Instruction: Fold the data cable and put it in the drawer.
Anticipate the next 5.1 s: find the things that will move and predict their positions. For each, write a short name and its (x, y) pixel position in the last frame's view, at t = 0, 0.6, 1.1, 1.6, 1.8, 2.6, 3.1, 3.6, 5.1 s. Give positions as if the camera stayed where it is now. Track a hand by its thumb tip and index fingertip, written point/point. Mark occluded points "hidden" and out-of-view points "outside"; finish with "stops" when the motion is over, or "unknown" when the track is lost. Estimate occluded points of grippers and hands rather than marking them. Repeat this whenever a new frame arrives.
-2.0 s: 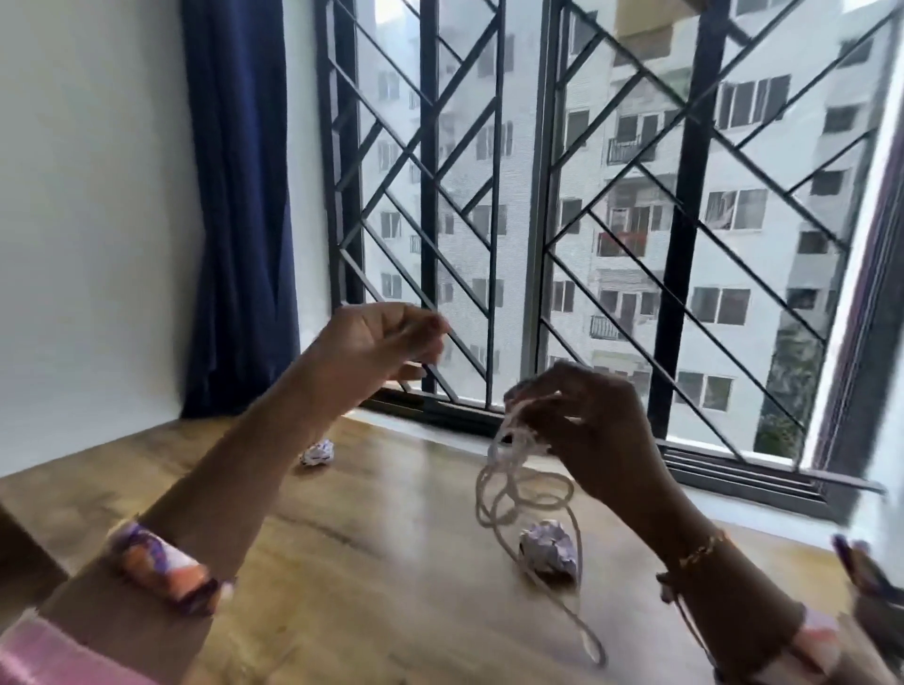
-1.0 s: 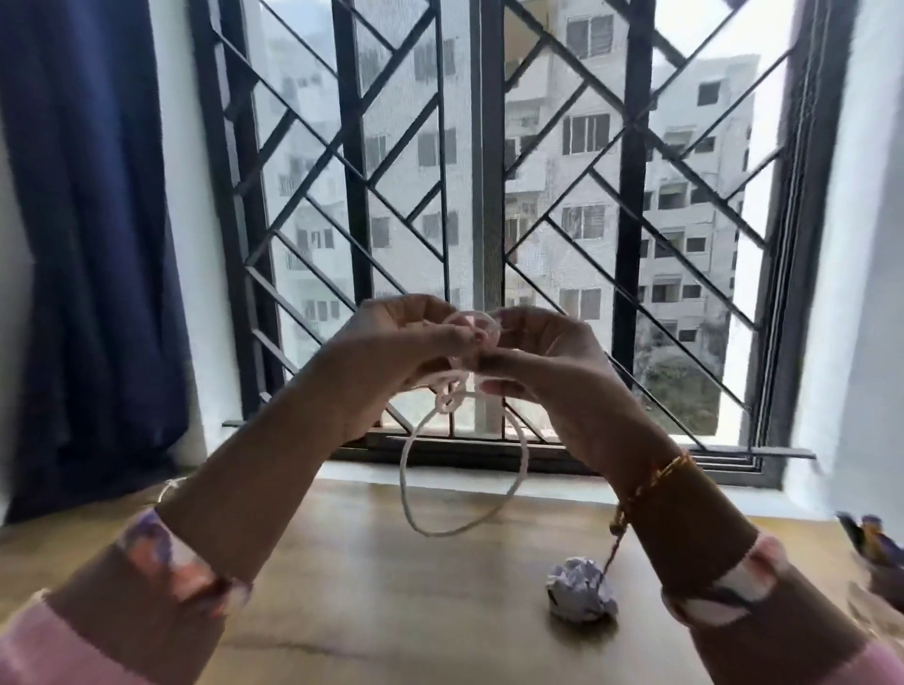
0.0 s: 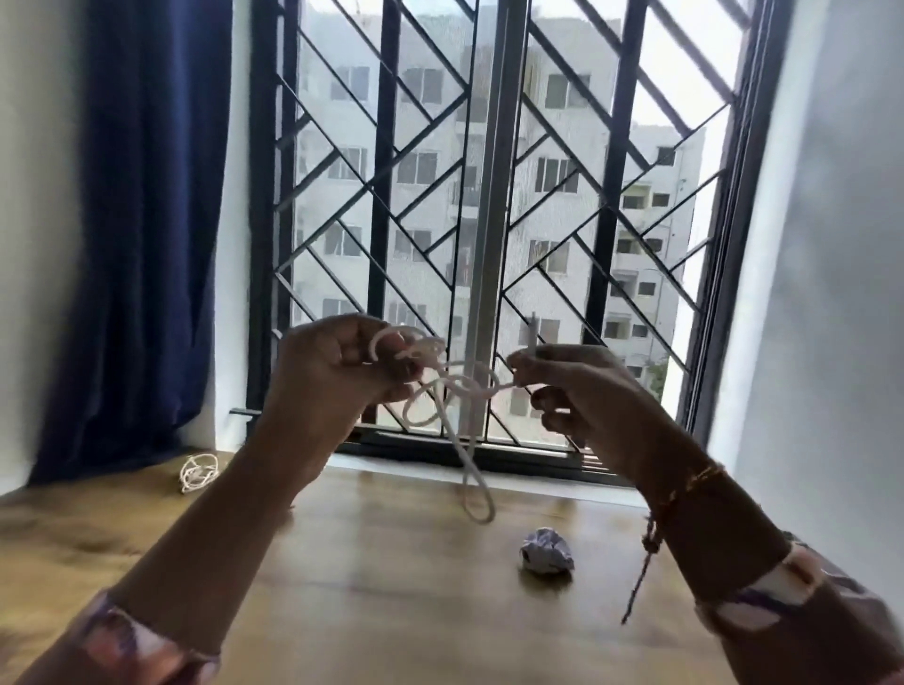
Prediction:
white data cable: (445, 384) (450, 384) (399, 380) (421, 429) (389, 427) (331, 488) (371, 387) (551, 377) (571, 428)
left hand: (424, 376)/(415, 353) (376, 356)/(378, 340) (401, 326)/(403, 304) (415, 372)/(416, 356) (315, 384)/(325, 377) (217, 407)/(212, 436) (378, 365)/(376, 365) (547, 373)/(543, 369) (542, 416)/(557, 371)
right hand: (508, 368)/(499, 374) (523, 382)/(519, 397) (394, 372)/(393, 379) (401, 396)/(408, 395) (440, 400)/(441, 401) (441, 329)/(440, 333) (370, 400)/(376, 375) (569, 375)/(561, 383) (615, 418)/(609, 384)

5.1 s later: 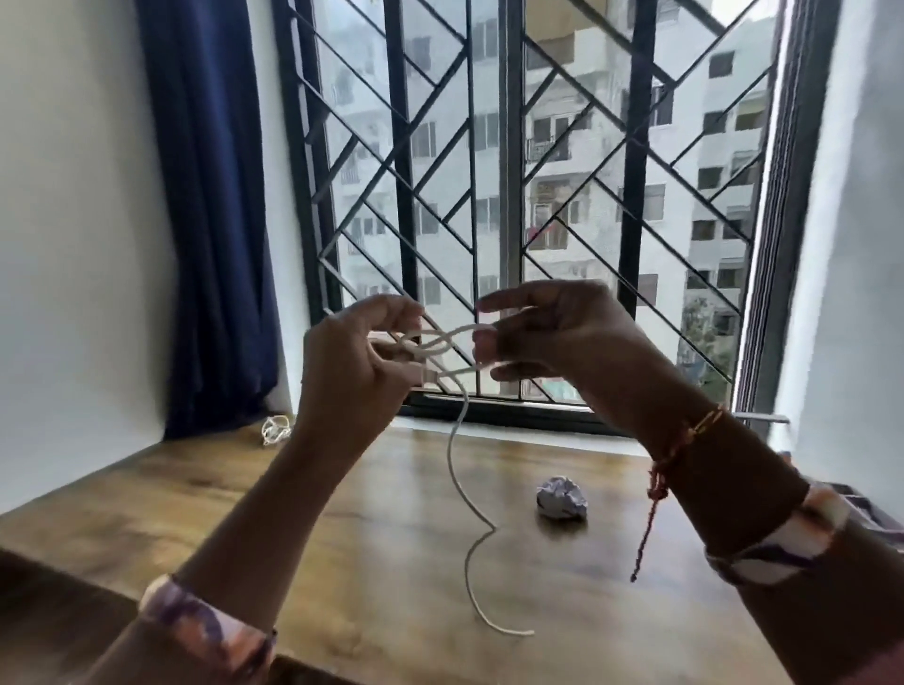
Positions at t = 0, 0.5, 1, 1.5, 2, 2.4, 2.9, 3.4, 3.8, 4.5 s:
white data cable: (445, 360) (428, 369) (567, 282) (685, 318) (837, 382) (669, 275) (586, 290) (541, 255) (491, 248) (445, 306)
left hand: (429, 353)/(433, 312) (392, 360)/(316, 278) (506, 277)/(494, 236) (634, 317)/(652, 318) (635, 282)/(599, 326) (538, 175)/(567, 183) (503, 248)/(484, 239) (478, 297)/(474, 322) (438, 285)/(446, 304) (331, 275)/(349, 277)
right hand: (481, 348)/(474, 319) (455, 388)/(451, 383) (711, 146)/(718, 157) (756, 138)/(762, 148) (702, 244)/(722, 272) (651, 345)/(643, 342) (626, 296)/(622, 303) (592, 206)/(592, 206) (541, 192)/(545, 190) (502, 221)/(506, 217)

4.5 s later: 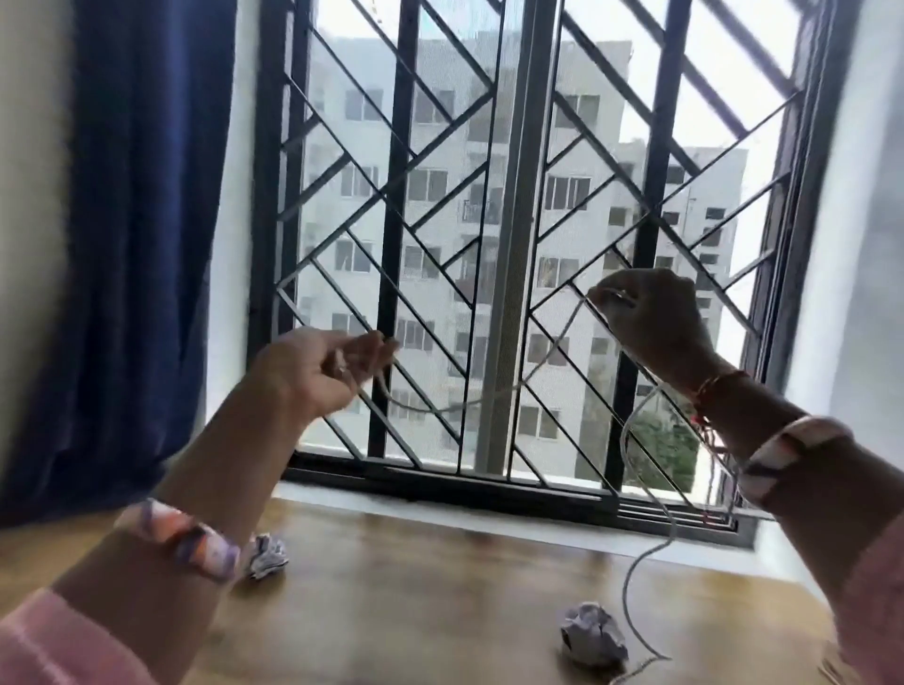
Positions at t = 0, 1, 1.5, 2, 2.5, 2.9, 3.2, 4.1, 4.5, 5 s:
white data cable: (508, 388) (527, 308) (529, 369) (400, 359) (611, 390) (536, 430) (527, 386) (398, 379) (438, 442) (622, 682)
left hand: (351, 327)/(373, 332) (411, 231)/(420, 220) (514, 399)/(496, 437) (253, 284)/(301, 273) (688, 313)/(725, 373) (495, 388)/(452, 431) (549, 332)/(573, 366) (382, 312)/(406, 341) (462, 423)/(469, 449) (549, 465)/(661, 565)
right hand: (592, 286)/(591, 281) (609, 364)/(611, 379) (557, 342)/(559, 349) (497, 396)/(524, 415) (582, 346)/(571, 391) (610, 406)/(607, 418) (524, 398)/(530, 419) (418, 423)/(428, 428) (426, 450)/(425, 417) outside

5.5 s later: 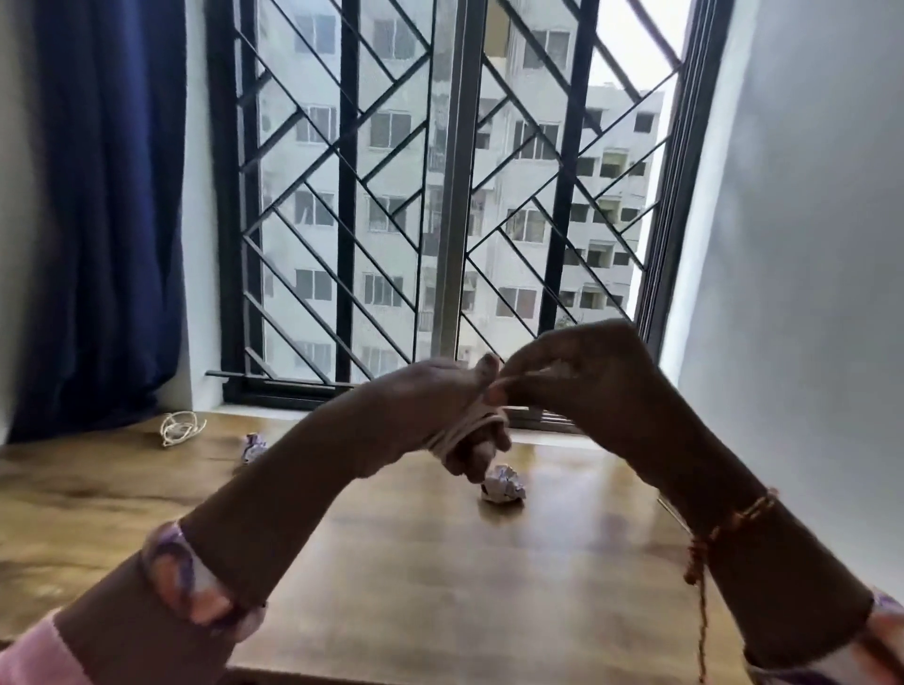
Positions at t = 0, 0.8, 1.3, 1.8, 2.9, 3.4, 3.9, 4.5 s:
white data cable: (469, 427) (381, 285) (397, 287) (503, 302) (533, 349) (552, 339) (604, 352) (618, 348)
left hand: (510, 350)/(511, 436) (398, 274)/(390, 275) (393, 276)/(392, 232) (504, 284)/(499, 285) (538, 326)/(517, 343) (562, 329)/(555, 339) (595, 337)/(604, 345) (636, 342)/(608, 350)
right hand: (478, 386)/(490, 372) (389, 252)/(376, 247) (396, 255)/(390, 261) (495, 303)/(510, 330) (531, 341)/(527, 358) (568, 323)/(548, 340) (610, 340)/(607, 328) (622, 319)/(620, 331)

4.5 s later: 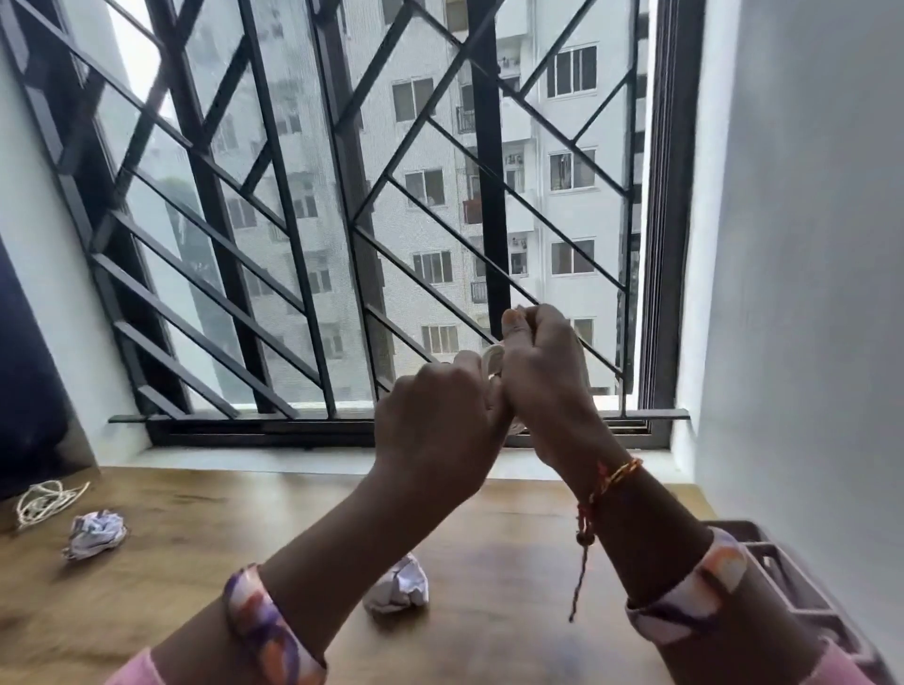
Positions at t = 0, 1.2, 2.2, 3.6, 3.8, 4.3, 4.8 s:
white data cable: (493, 367) (481, 387) (448, 362) (444, 405) (451, 415) (425, 406) (292, 517)
left hand: (516, 355)/(478, 372) (467, 332)/(461, 277) (409, 357)/(393, 327) (468, 357)/(449, 402) (456, 366)/(462, 401) (414, 354)/(439, 375) (276, 437)/(321, 493)
right hand: (505, 304)/(497, 330) (453, 285)/(458, 313) (416, 338)/(423, 365) (457, 373)/(444, 398) (448, 385)/(441, 409) (424, 389)/(423, 357) (290, 487)/(273, 475)

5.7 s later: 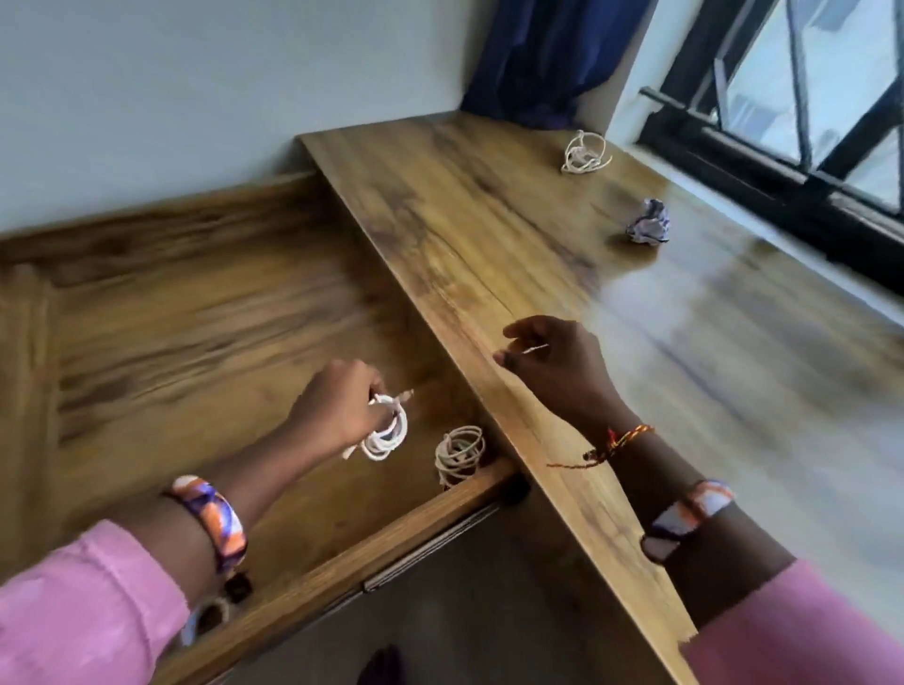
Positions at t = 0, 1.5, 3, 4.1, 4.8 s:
thin white data cable: (585, 153) (585, 153) outside hidden hidden
left hand: (395, 403)/(384, 402) (596, 187)/(601, 173) outside unknown
right hand: (497, 352)/(501, 336) (560, 251)/(553, 242) outside unknown

